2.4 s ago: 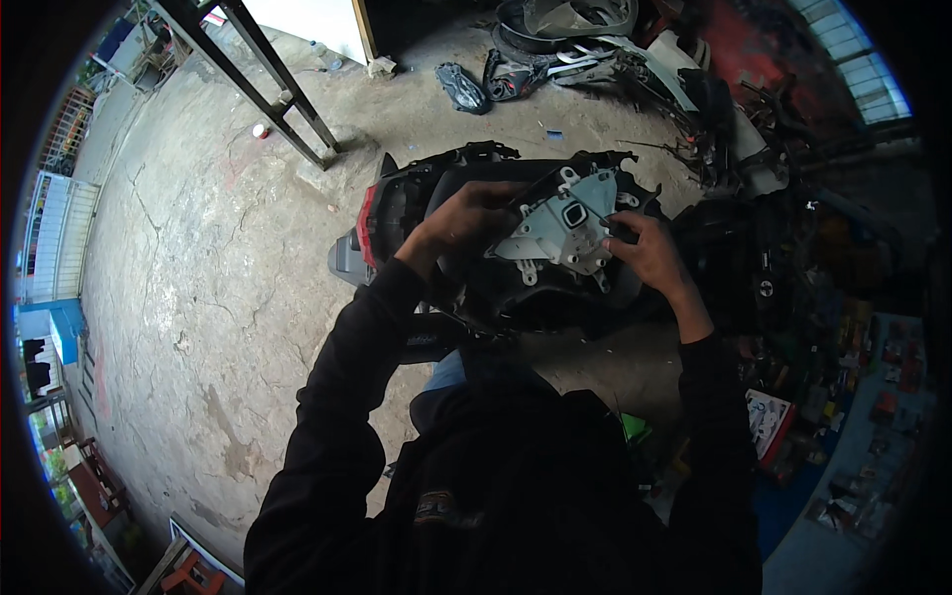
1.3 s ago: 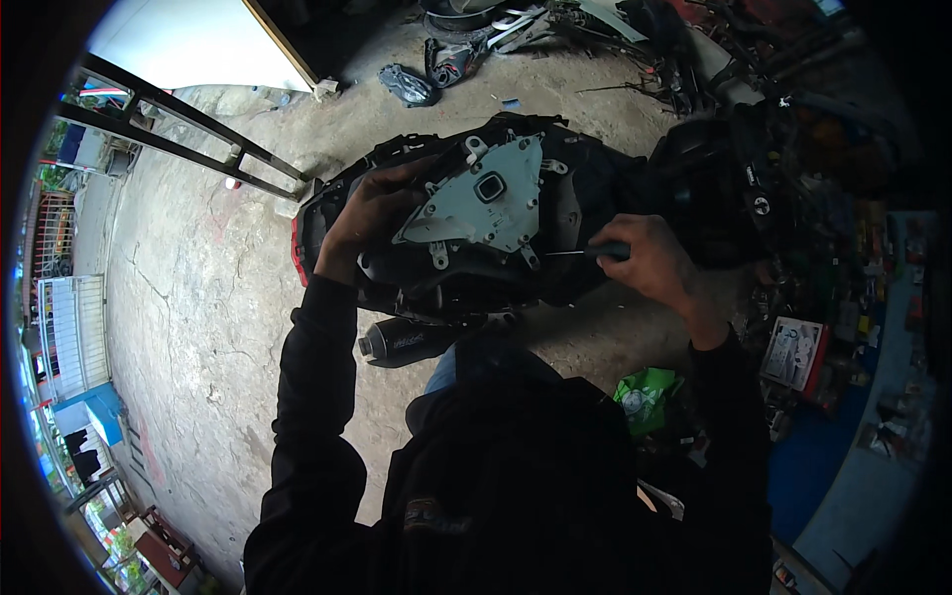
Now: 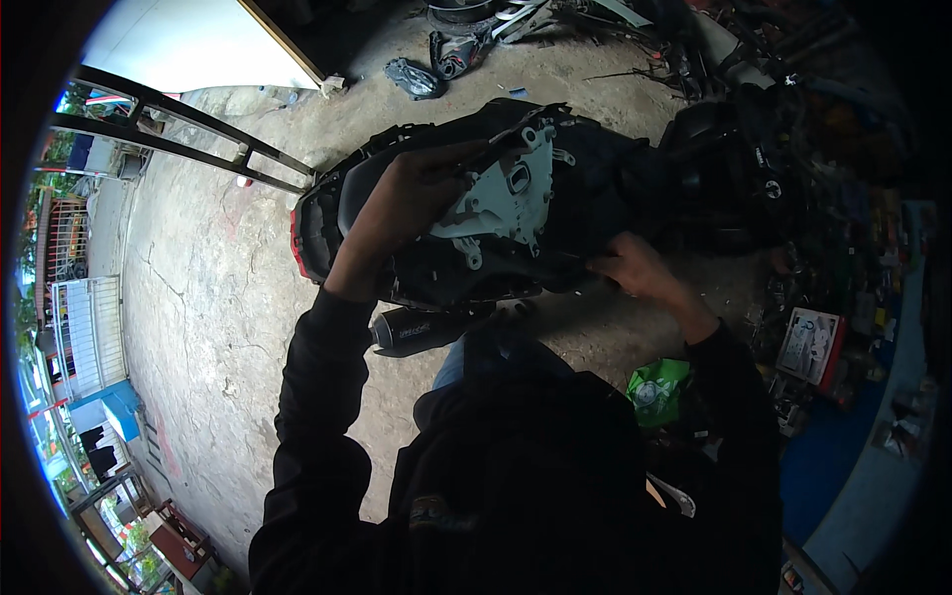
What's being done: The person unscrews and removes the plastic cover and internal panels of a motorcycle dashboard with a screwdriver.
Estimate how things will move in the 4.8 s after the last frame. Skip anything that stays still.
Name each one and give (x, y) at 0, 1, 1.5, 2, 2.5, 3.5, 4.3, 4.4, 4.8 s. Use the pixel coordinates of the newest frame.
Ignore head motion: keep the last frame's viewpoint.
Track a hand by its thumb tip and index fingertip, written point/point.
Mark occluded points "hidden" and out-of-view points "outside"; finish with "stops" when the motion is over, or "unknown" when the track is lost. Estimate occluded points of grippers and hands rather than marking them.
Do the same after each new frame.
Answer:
white and black motorcycle dashboard unit: (500, 196) (483, 188) (486, 192) (477, 188) (464, 189) (476, 177) (471, 178) stops
dark green-handled screwdriver: (593, 259) (561, 261) (559, 269) hidden hidden (567, 236) (559, 230) (571, 227) (586, 218)
left hand: (463, 186)/(477, 147) (437, 193)/(447, 155) (442, 193)/(446, 147) (435, 195)/(445, 150) (432, 182)/(428, 126) (541, 244)/(549, 233) (538, 246)/(551, 234) (537, 243)/(551, 230) (531, 225)/(547, 209)
right hand: (592, 262)/(599, 272) (564, 257)/(576, 253) (578, 278)/(581, 276) (571, 258)/(573, 246) (568, 239)/(572, 231) (567, 257)/(565, 241) (576, 253)/(567, 259) (588, 250)/(578, 256) (608, 229)/(596, 220)

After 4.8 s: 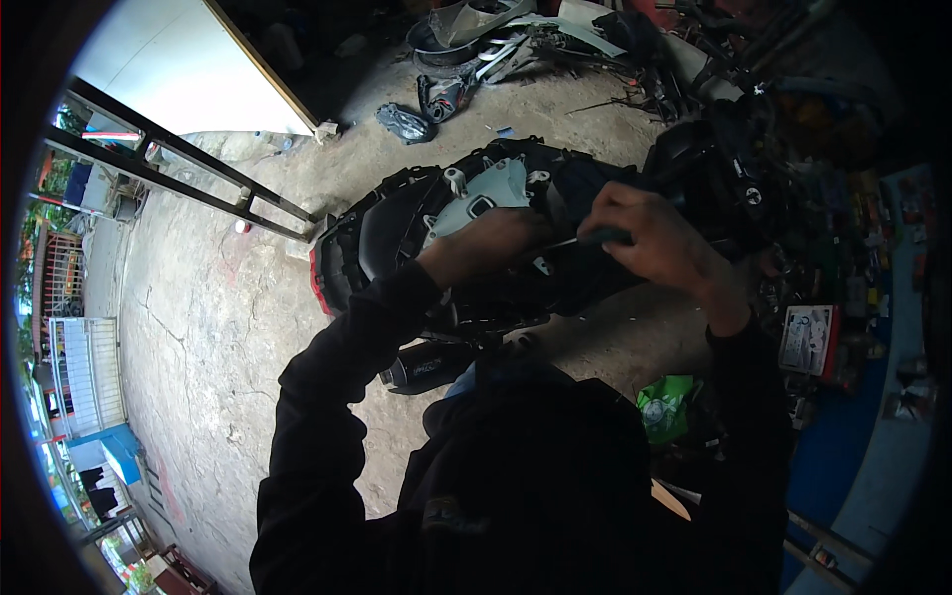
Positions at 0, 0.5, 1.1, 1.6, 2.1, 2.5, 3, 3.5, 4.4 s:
white and black motorcycle dashboard unit: (482, 205) (484, 224) (503, 230) (506, 230) (519, 235) (526, 244) (495, 257) (491, 265) (483, 260)
dark green-handled screwdriver: (591, 238) (534, 146) (483, 125) (468, 123) (459, 127) (458, 132) (463, 116) (472, 121) (485, 114)
left hand: (538, 252)/(552, 236) (417, 179)/(422, 172) (470, 195)/(466, 173) (477, 197)/(463, 183) (486, 194)/(475, 181) (489, 203)/(473, 192) (482, 198)/(481, 174) (484, 198)/(476, 183) (488, 184)/(488, 173)
right hand: (610, 246)/(599, 239) (544, 154)/(544, 127) (481, 122)/(486, 102) (461, 114)/(471, 93) (444, 68)/(455, 92) (437, 77)/(450, 109) (458, 62)/(459, 93) (469, 62)/(474, 89) (486, 80)/(480, 74)

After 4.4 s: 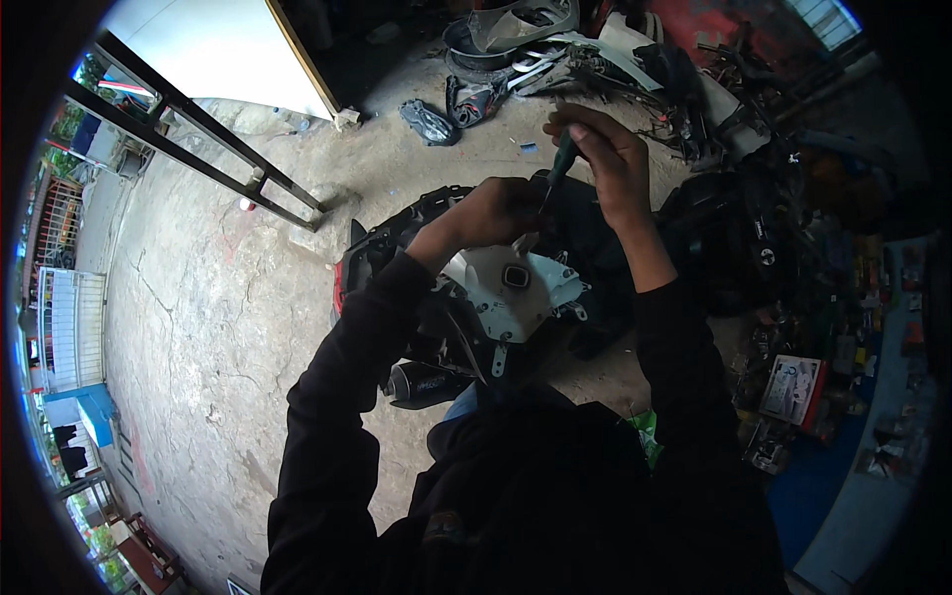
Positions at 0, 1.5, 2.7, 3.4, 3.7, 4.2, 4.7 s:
white and black motorcycle dashboard unit: (509, 293) (503, 285) (496, 293) (496, 293) (496, 293) (489, 283) (513, 283)
dark green-handled screwdriver: (561, 164) (567, 163) (665, 296) (643, 252) (632, 232) (612, 197) (485, 187)
dark cloth: (595, 268) (595, 268) (625, 245) (613, 239) (605, 234) (596, 241) (596, 241)
left hand: (541, 230)/(540, 216) (549, 213)/(540, 201) (592, 234)/(591, 230) (559, 244)/(560, 242) (567, 227)/(567, 223) (428, 209)/(435, 201) (420, 246)/(434, 231)
right hand: (571, 128)/(561, 116) (568, 148)/(568, 113) (643, 234)/(636, 226) (608, 263)/(603, 253) (607, 258)/(603, 248) (611, 200)/(606, 189) (494, 160)/(494, 143)

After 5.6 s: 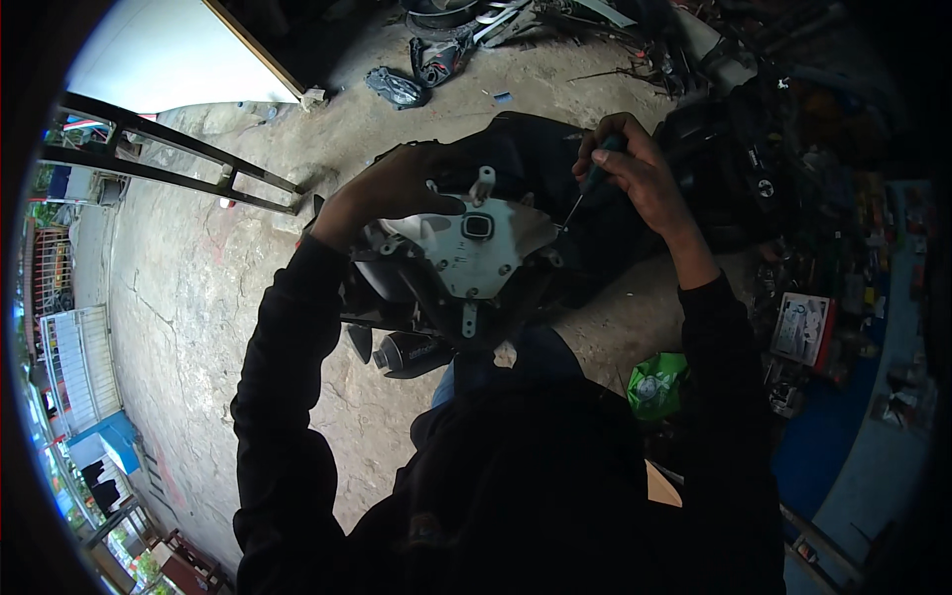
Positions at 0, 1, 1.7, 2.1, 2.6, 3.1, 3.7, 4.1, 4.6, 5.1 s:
white and black motorcycle dashboard unit: (474, 248) (466, 258) (478, 251) (480, 259) (485, 274) (484, 276) (486, 275) (496, 273) stops
dark green-handled screwdriver: (592, 180) (626, 247) (566, 230) (556, 222) (500, 210) (501, 216) (514, 212) (523, 209) (535, 222) (532, 219)
left hand: (455, 209)/(466, 156) (432, 196)/(433, 182) (415, 224)/(420, 190) (426, 224)/(419, 193) (458, 228)/(464, 208) (455, 228)/(461, 211) (459, 215)/(461, 203) (422, 239)/(434, 222) (425, 225)/(433, 214) (460, 221)/(463, 206)
right hand: (603, 155)/(595, 139) (548, 249)/(562, 235) (547, 242)/(563, 230) (521, 238)/(547, 219) (469, 221)/(497, 210) (474, 225)/(504, 218) (478, 224)/(511, 220) (490, 222)/(521, 216) (499, 227)/(531, 225) (497, 225)/(527, 222)

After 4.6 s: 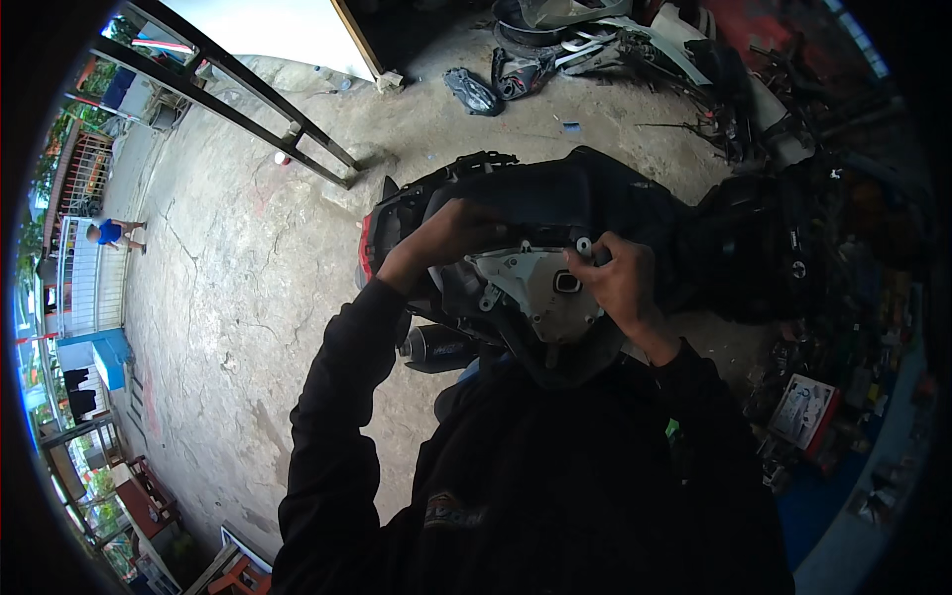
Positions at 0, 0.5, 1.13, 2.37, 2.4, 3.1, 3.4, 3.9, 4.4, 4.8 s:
dark green-handled screwdriver: (601, 256) (599, 253) (631, 234) (584, 175) (586, 173) (631, 200) (645, 209) (668, 227) (660, 228) (647, 202)
left hand: (499, 233)/(508, 225) (534, 238)/(539, 225) (538, 247)/(542, 222) (546, 238)/(544, 232) (545, 235)/(543, 231) (542, 238)/(545, 228) (533, 243)/(536, 233) (515, 230)/(522, 219) (519, 232)/(520, 220) (527, 231)/(528, 219)
right hand: (569, 253)/(596, 258) (567, 250)/(593, 254) (685, 177)/(672, 198) (580, 136)/(593, 167) (581, 136)/(593, 167) (618, 187)/(620, 193) (634, 221)/(632, 217) (714, 199)/(700, 219) (700, 208)/(680, 226) (675, 158)/(669, 186)

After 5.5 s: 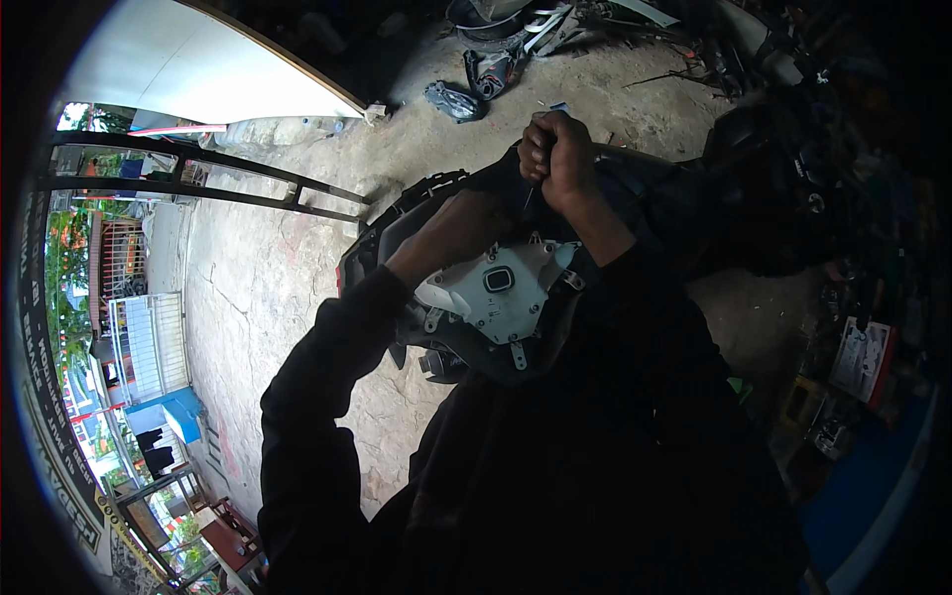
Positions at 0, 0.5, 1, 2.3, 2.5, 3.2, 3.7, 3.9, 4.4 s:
white and black motorcycle dashboard unit: (498, 297) (497, 299) (498, 301) (518, 303) (525, 309) (536, 315) (535, 319) (532, 316) (531, 305)
dark green-handled screwdriver: (535, 178) (555, 182) (559, 187) hidden hidden (600, 236) (603, 247) (603, 233) (598, 226)
left hand: (505, 225)/(497, 224) (502, 240)/(502, 229) (507, 230)/(501, 223) (536, 232)/(538, 221) (546, 242)/(543, 231) (505, 244)/(515, 238) (511, 255)/(517, 245) (506, 251)/(514, 240) (436, 269)/(447, 254)
right hand: (538, 113)/(545, 142) (581, 122)/(583, 149) (581, 122)/(585, 154) (554, 235)/(555, 220) (563, 245)/(563, 230) (582, 260)/(583, 245) (591, 263)/(591, 246) (590, 255)/(590, 237) (579, 246)/(576, 235)

